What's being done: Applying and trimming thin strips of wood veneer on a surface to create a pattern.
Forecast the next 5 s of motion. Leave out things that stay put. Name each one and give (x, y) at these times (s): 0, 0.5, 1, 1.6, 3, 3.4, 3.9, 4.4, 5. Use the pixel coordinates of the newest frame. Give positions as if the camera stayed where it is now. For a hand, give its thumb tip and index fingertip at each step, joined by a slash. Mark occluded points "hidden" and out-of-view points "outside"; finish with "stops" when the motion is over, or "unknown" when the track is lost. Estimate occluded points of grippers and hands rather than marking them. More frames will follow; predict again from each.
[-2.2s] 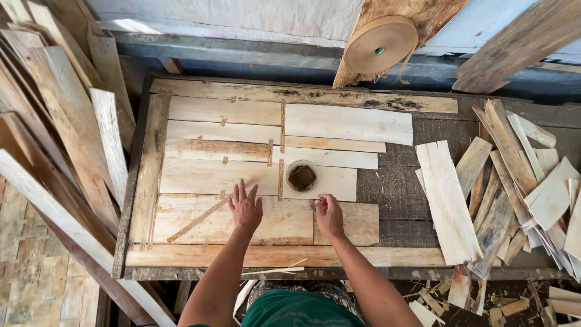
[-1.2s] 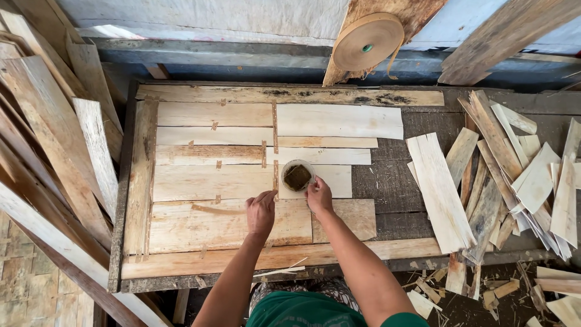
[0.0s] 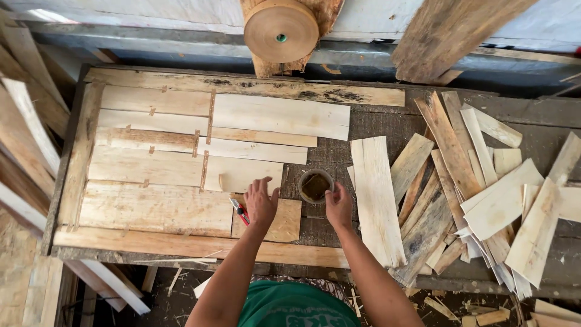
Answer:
red utility knife: (241, 212) (241, 213) (258, 219) (307, 163) (322, 137) (320, 138) (319, 139) (322, 136) (298, 136)
left hand: (278, 190)/(272, 177) (249, 214)/(234, 210) (259, 212)/(249, 207) (280, 168)/(274, 172) (288, 147)/(278, 128) (294, 151)/(279, 126) (298, 165)/(283, 130) (293, 162)/(276, 131) (271, 146)/(245, 125)
right hand: (326, 191)/(333, 183) (305, 193)/(308, 187) (259, 220)/(263, 210) (300, 172)/(307, 168) (317, 146)/(319, 142) (315, 149)/(317, 144) (314, 148)/(317, 143) (315, 146)/(320, 140) (301, 142)/(302, 140)

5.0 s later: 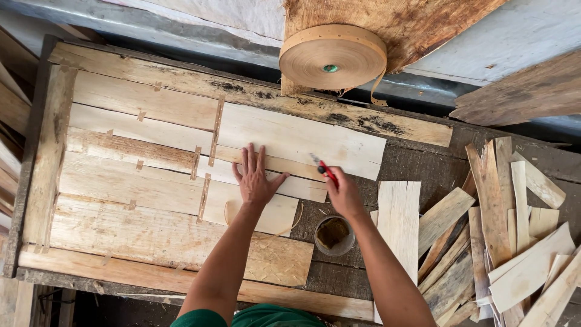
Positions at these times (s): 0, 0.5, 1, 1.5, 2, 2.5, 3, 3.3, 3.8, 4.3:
red utility knife: (325, 170) (287, 156) (280, 157) (278, 158) (277, 157) (277, 157) (280, 157) (283, 158) (285, 159) (288, 159)
right hand: (327, 178)/(328, 174) (300, 163)/(288, 149) (294, 162)/(280, 149) (292, 164)/(279, 151) (295, 162)/(276, 149) (294, 161)/(277, 150) (297, 161)/(279, 150) (305, 162)/(283, 151) stops

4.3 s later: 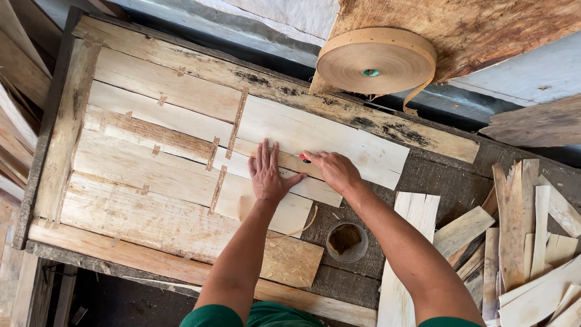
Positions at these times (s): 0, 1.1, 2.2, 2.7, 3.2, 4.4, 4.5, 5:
red utility knife: (305, 158) (314, 161) (325, 165) (333, 166) (336, 167) (354, 172) (355, 172) (359, 172)
right hand: (325, 163)/(304, 150) (335, 166)/(312, 154) (348, 170)/(325, 157) (356, 173)/(333, 159) (362, 174)/(337, 160) (379, 178)/(354, 167) (378, 178)/(354, 166) (379, 181)/(360, 167)

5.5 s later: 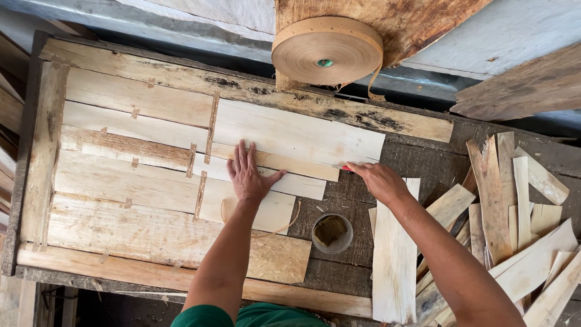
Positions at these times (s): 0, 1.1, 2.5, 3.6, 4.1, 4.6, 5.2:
red utility knife: (347, 168) (357, 170) (366, 169) (386, 175) (395, 179) (371, 172) (356, 168)
left hand: (286, 172)/(250, 142) (291, 166)/(253, 141) (337, 163)/(315, 137) stops
right hand: (371, 177)/(347, 163) (381, 172)/(356, 166) (390, 173)/(365, 164) (411, 178)/(387, 168) (417, 181)/(394, 173) (393, 178)/(373, 169) (371, 174)/(356, 163)

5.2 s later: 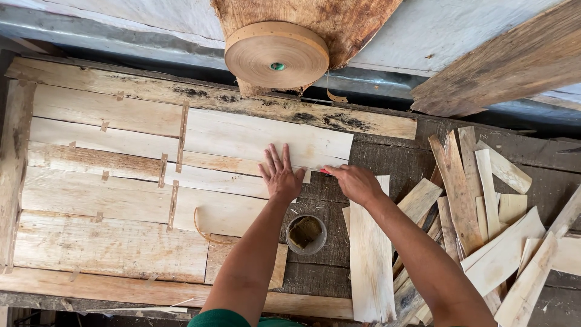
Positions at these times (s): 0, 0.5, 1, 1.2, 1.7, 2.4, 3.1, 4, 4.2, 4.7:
red utility knife: (326, 171) (327, 172) (335, 171) (339, 172) (346, 175) (350, 179) (334, 173) stops
right hand: (340, 176)/(326, 167) (348, 175)/(329, 167) (358, 175)/(336, 167) (364, 174)/(342, 167) (372, 177)/(348, 170) (376, 185)/(351, 174) (351, 180)/(336, 170) stops

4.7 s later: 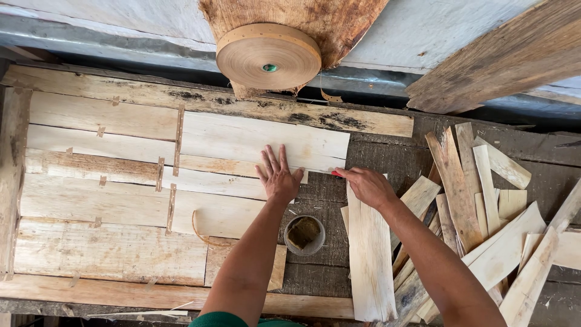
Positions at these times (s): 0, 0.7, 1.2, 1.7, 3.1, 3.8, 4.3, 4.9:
red utility knife: (336, 173) (337, 172) (341, 172) (351, 174) (353, 201) (370, 204) stops
left hand: (303, 169)/(280, 144) (303, 168)/(280, 144) (304, 168)/(281, 144) (304, 168)/(281, 144) (301, 170)/(282, 143) (293, 179)/(277, 147) (285, 178)/(272, 147) (276, 176)/(258, 148)
right hand: (352, 181)/(337, 170) (355, 179)/(337, 169) (366, 175)/(344, 168) (371, 175)/(351, 168) (357, 206)/(356, 197) (322, 172)/(323, 168) stops

